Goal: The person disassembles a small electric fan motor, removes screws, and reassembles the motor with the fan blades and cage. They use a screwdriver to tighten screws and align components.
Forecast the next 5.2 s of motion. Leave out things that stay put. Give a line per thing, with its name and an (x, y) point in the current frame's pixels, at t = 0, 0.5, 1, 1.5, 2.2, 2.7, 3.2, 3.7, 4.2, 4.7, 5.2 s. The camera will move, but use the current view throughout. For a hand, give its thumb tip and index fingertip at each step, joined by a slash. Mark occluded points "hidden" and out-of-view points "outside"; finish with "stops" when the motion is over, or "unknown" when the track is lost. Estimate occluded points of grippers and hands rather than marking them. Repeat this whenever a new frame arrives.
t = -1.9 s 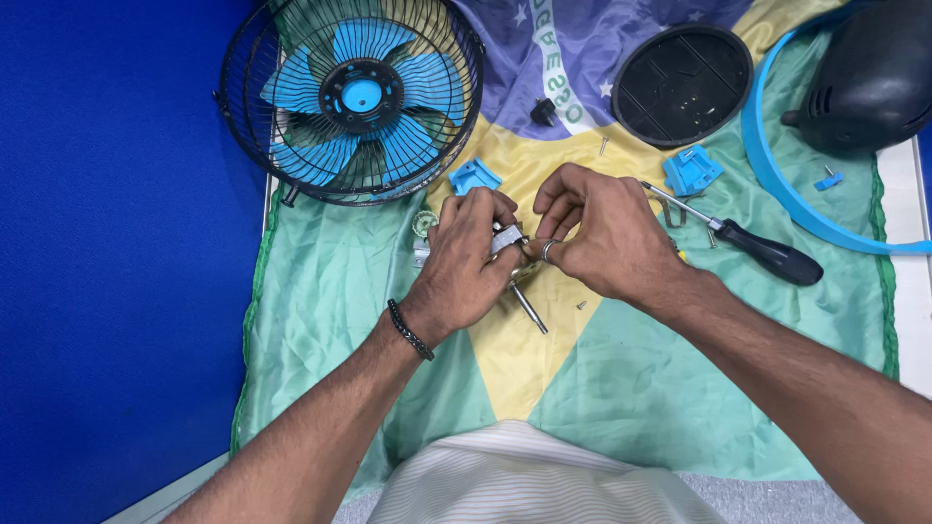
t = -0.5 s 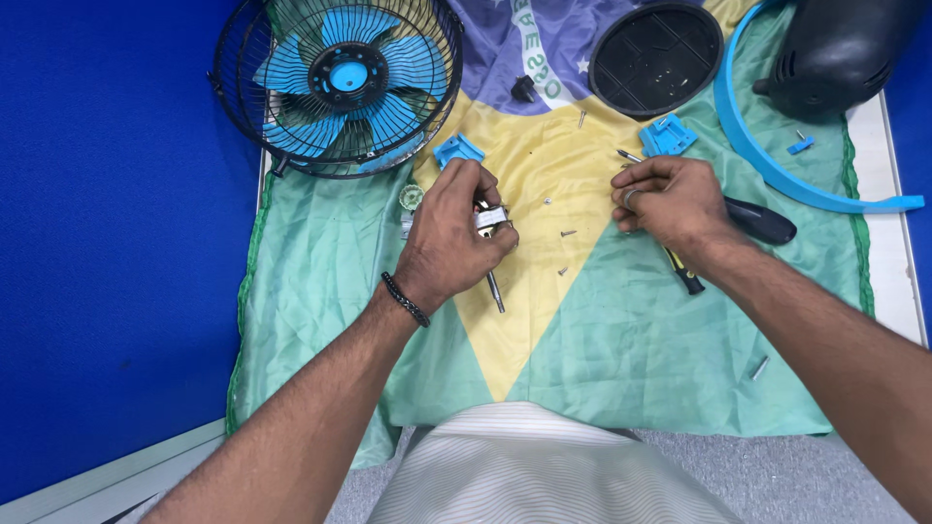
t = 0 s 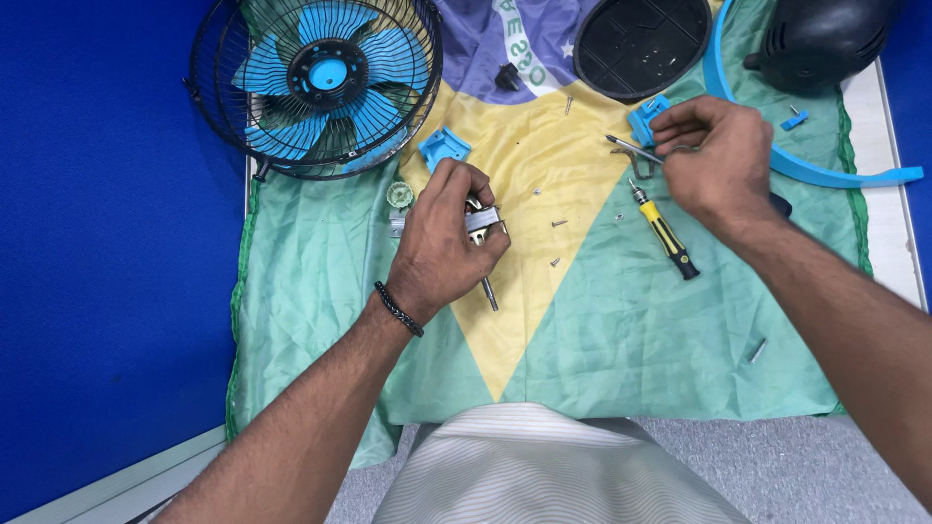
tiny metal nut: (619, 217) (611, 210) (603, 204) (495, 197) hidden hidden hidden hidden hidden hidden hidden
left hand: (495, 230)/(481, 197) (493, 225)/(481, 195) (495, 226)/(481, 197) (501, 233)/(472, 187) (495, 229)/(476, 209) (492, 228)/(477, 193) (492, 228)/(475, 191) (490, 228)/(484, 162) (491, 230)/(490, 165) (489, 229)/(487, 163) (488, 227)/(479, 167)
right hand: (685, 150)/(661, 127) (625, 223)/(621, 209) (615, 210)/(612, 195) (512, 193)/(499, 191) (509, 192)/(509, 196) (510, 190)/(509, 199) (512, 191)/(508, 198) (506, 196)/(499, 197) (502, 198)/(504, 200) (498, 211)/(508, 200) (494, 216)/(512, 198)

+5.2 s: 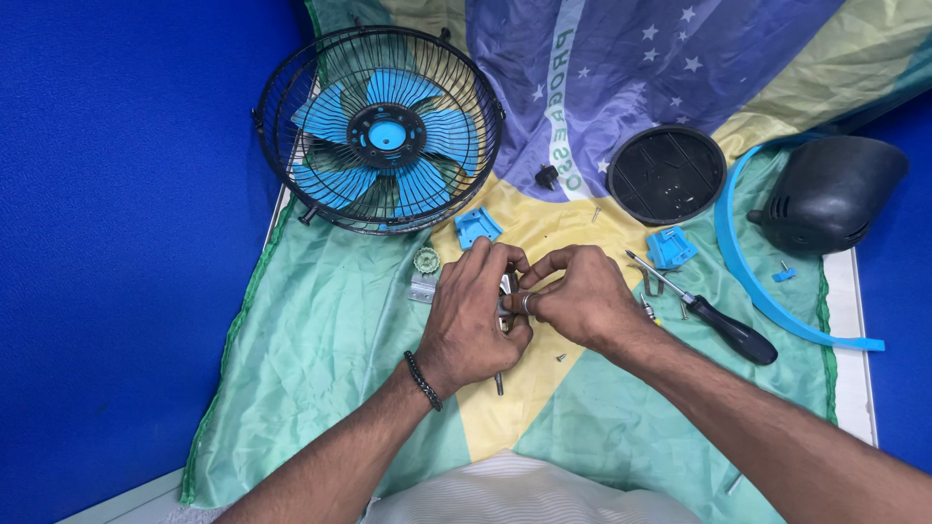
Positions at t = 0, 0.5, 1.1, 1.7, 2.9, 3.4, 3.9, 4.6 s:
metal fan motor: (504, 309) (505, 308) (499, 287) (506, 293) (512, 311) stops
black-handled screwdriver: (705, 309) (705, 309) (705, 309) (705, 309) (630, 357) (599, 362) (586, 366) (603, 358)
yellow and black precision screwdriver: (650, 313) (650, 313) (675, 332) (698, 350) (726, 371) stops
left hand: (514, 322)/(518, 266) (516, 321)/(517, 269) (518, 290)/(500, 268) (524, 281)/(502, 260) (513, 277)/(508, 264) stops
right hand: (518, 308)/(537, 294) (511, 306)/(529, 301) (624, 342)/(660, 297) (689, 361)/(694, 338) (651, 390)/(649, 358) (619, 389)/(618, 366) (612, 383)/(590, 392) (617, 398)/(617, 350)

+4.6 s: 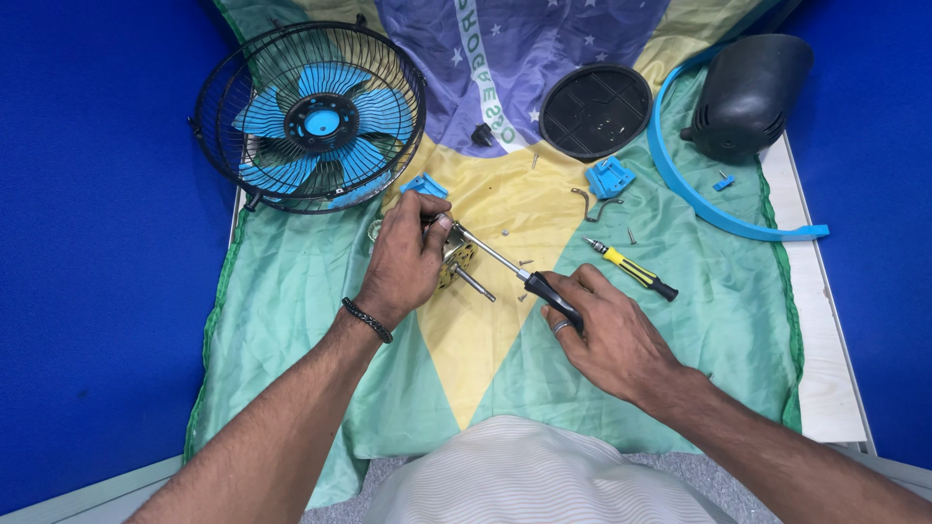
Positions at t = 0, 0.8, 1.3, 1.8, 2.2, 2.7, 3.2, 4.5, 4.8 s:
black-handled screwdriver: (537, 285) (533, 285) (531, 283) (532, 278) (528, 282) (529, 279) (566, 293) (641, 236) (641, 236)
left hand: (444, 221)/(437, 211) (446, 222)/(440, 217) (444, 222)/(440, 216) (446, 220)/(440, 214) (446, 222)/(440, 216) (450, 218)/(442, 212) (461, 266)/(433, 210) (458, 274)/(438, 221) (462, 280)/(441, 220)
right hand: (548, 315)/(545, 274) (552, 285)/(547, 317) (547, 299)/(545, 323) (541, 299)/(553, 300) (542, 289)/(534, 318) (554, 279)/(547, 305) (582, 294)/(586, 326) (705, 297)/(700, 292) (682, 387)/(712, 392)

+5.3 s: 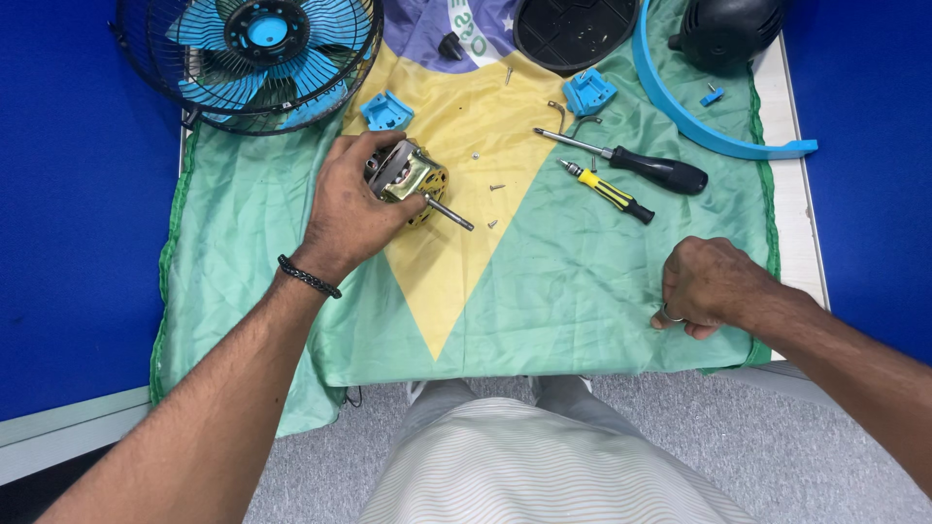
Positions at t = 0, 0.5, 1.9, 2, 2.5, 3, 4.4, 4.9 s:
metal fan motor: (406, 178) (404, 178) (403, 174) (398, 173) (387, 170) (374, 170) (416, 158) (430, 196)
long silver bolt: hidden hidden (516, 207) (479, 191) (415, 161) (455, 166) (505, 202) (505, 202)
left hand: (419, 202)/(399, 139) (418, 208)/(403, 144) (425, 195)/(397, 140) (424, 191)/(392, 136) (419, 193)/(385, 140) (387, 175)/(367, 130) (376, 128)/(400, 140) (416, 170)/(414, 180)
right hand: (656, 327)/(678, 320) (660, 316)/(679, 312) (523, 219)/(517, 210) (502, 210)/(485, 188) (450, 173)/(438, 168) (472, 176)/(468, 178) (470, 226)/(479, 122) (417, 241)/(447, 155)

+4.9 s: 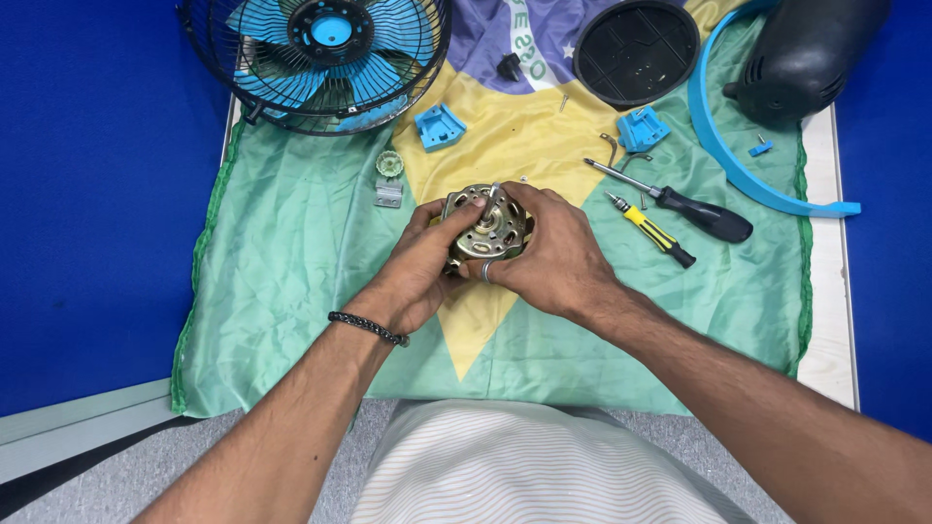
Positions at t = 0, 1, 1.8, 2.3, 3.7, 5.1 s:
metal fan motor: (485, 229) (492, 231) (481, 235) (477, 231) (481, 217) (451, 237)
curved metal bracket: (620, 156) (620, 156) (620, 156) (620, 156) (552, 168) (529, 199)
left hand: (476, 202)/(466, 207) (482, 223)/(450, 207) (467, 218)/(452, 202) (472, 219)/(451, 208) (471, 217)/(446, 207) (411, 256)/(487, 230)
right hand: (470, 276)/(507, 189) (488, 282)/(507, 189) (556, 237)/(552, 218) (577, 257)/(562, 242) (562, 179)/(558, 165) (545, 211)/(540, 181)

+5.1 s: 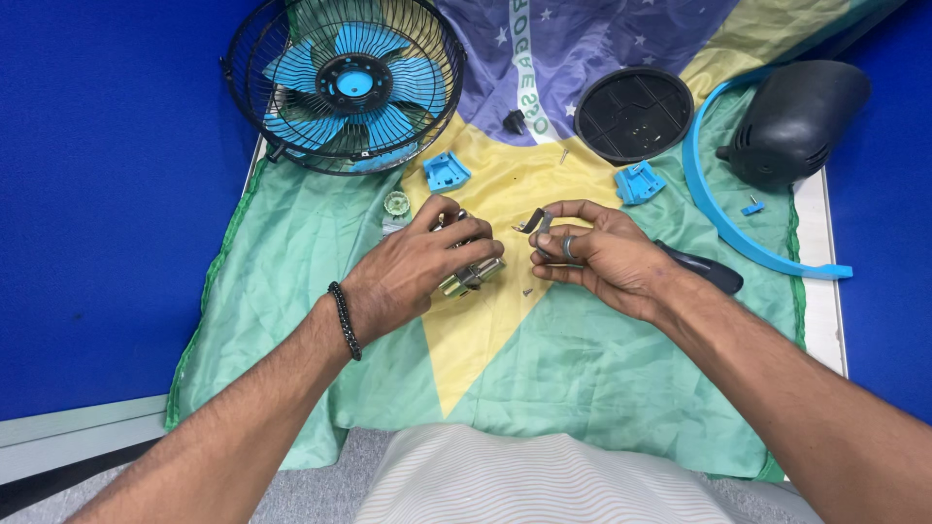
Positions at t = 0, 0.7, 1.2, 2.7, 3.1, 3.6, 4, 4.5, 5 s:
metal fan motor: (466, 256) (482, 240) (498, 219) (492, 209) (477, 198) (483, 192) stops
curved metal bracket: (537, 227) (538, 232) (546, 184) (502, 188) (474, 178) (486, 169) (495, 172) (480, 177) (491, 181)
left hand: (428, 272)/(499, 252) (503, 309)/(496, 228) (508, 261)/(486, 186) (505, 225)/(496, 160) (495, 209)/(470, 156) (505, 207)/(478, 162) (512, 217)/(481, 164) (489, 212)/(469, 159) (512, 221)/(477, 161)
right hand: (550, 240)/(546, 215) (548, 249)/(540, 231) (554, 198)/(552, 171) (509, 198)/(494, 150) (599, 191)/(593, 168) (560, 222)/(537, 216) (539, 216)/(533, 198) (525, 223)/(519, 197) (515, 220)/(513, 203)

